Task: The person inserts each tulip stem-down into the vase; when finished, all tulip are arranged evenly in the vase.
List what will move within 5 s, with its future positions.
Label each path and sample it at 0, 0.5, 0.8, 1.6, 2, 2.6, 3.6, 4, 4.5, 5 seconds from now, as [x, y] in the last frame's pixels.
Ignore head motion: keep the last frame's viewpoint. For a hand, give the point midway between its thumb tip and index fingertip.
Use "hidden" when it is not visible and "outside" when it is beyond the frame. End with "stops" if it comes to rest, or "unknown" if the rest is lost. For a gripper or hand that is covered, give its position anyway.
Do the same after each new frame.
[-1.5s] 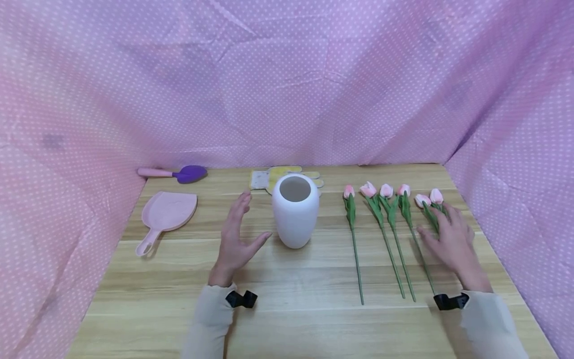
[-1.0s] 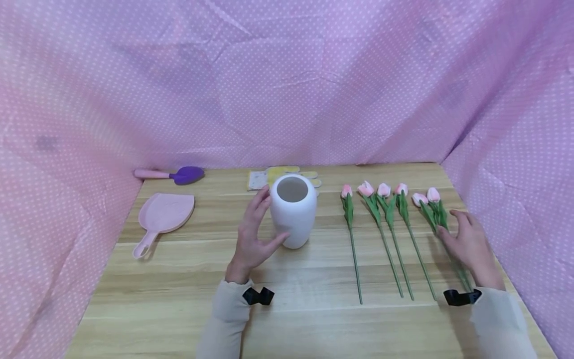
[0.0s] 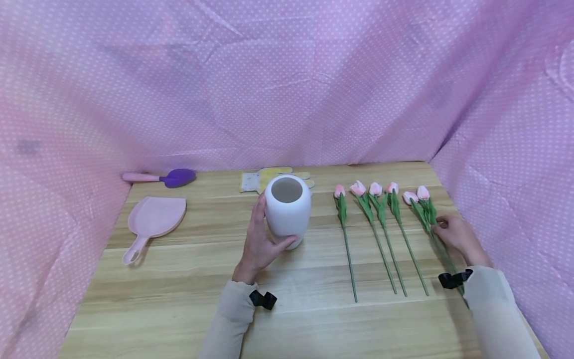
pink tulip with green stem: [344, 230] [344, 230] [344, 230] [344, 230] [344, 230] [344, 231] [350, 232] [348, 232] [350, 229] [359, 224]
right hand: [437, 225] [438, 225] [438, 217] [360, 217] [347, 229] [342, 230] [350, 224] [347, 225] [351, 223] [363, 218]

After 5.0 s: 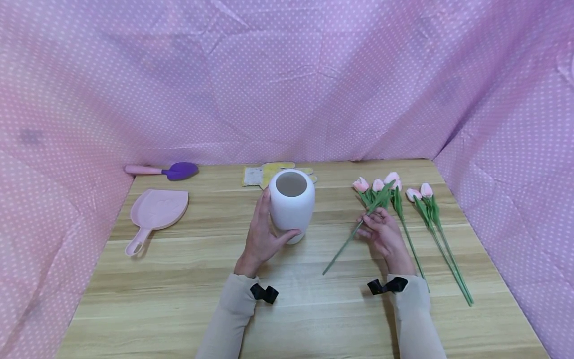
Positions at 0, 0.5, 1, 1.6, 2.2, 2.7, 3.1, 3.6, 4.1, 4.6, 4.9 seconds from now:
pink tulip with green stem: [363, 220] [376, 212] [391, 201] [409, 179] [427, 159] [415, 148] [388, 145] [361, 143] [340, 141] [317, 143] [303, 147]
right hand: [366, 215] [383, 207] [398, 194] [419, 171] [433, 153] [418, 142] [390, 139] [357, 138] [337, 137] [311, 142] [297, 149]

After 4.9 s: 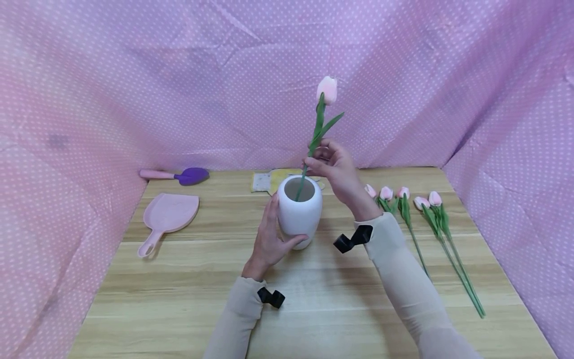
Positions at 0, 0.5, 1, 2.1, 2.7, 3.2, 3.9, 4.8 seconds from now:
pink tulip with green stem: [311, 153] [292, 169] [288, 180] [296, 193] [300, 199] stops
right hand: [306, 154] [287, 170] [283, 182] [284, 191] [297, 187] [329, 177] [389, 170] [396, 202]

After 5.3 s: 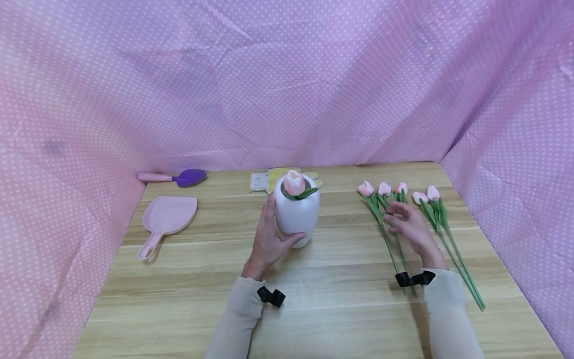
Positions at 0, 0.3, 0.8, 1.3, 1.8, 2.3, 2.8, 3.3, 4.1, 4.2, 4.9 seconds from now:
pink tulip with green stem: [381, 227] [381, 227] [381, 227] [381, 228] [383, 228] [383, 228] [383, 226] [383, 222] [388, 208] [389, 207] [401, 198]
right hand: [387, 210] [384, 215] [382, 221] [383, 231] [382, 234] [382, 229] [383, 226] [383, 218] [389, 204] [390, 203] [401, 196]

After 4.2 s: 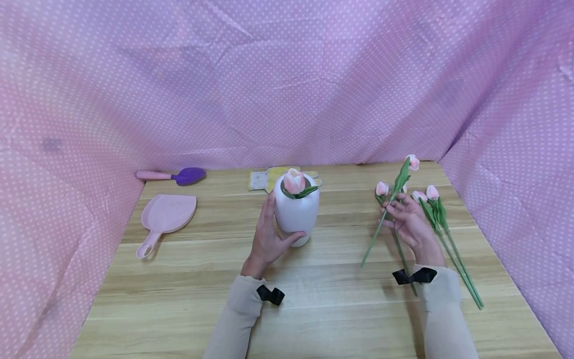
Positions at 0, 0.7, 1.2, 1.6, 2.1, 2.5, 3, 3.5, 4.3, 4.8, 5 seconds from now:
pink tulip with green stem: [388, 206] [401, 197] [407, 193] [413, 185] [409, 172] [401, 167] [385, 163] [371, 161] [350, 147] [331, 141] [317, 144]
right hand: [390, 202] [400, 195] [410, 192] [415, 182] [412, 170] [403, 164] [385, 160] [371, 157] [344, 144] [323, 140] [313, 145]

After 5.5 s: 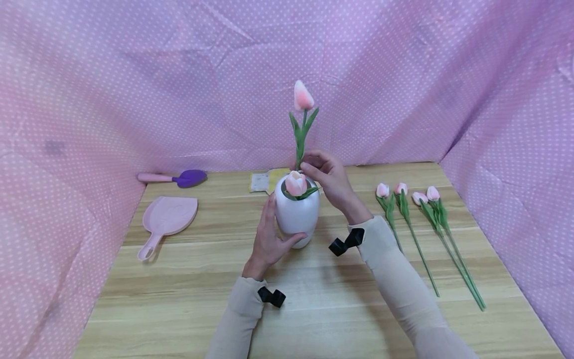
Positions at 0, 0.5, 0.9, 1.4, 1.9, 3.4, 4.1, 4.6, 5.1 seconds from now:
right hand: [300, 162] [297, 165] [288, 173] [298, 157] [333, 148] [413, 182] [404, 208] [398, 218] [394, 224]

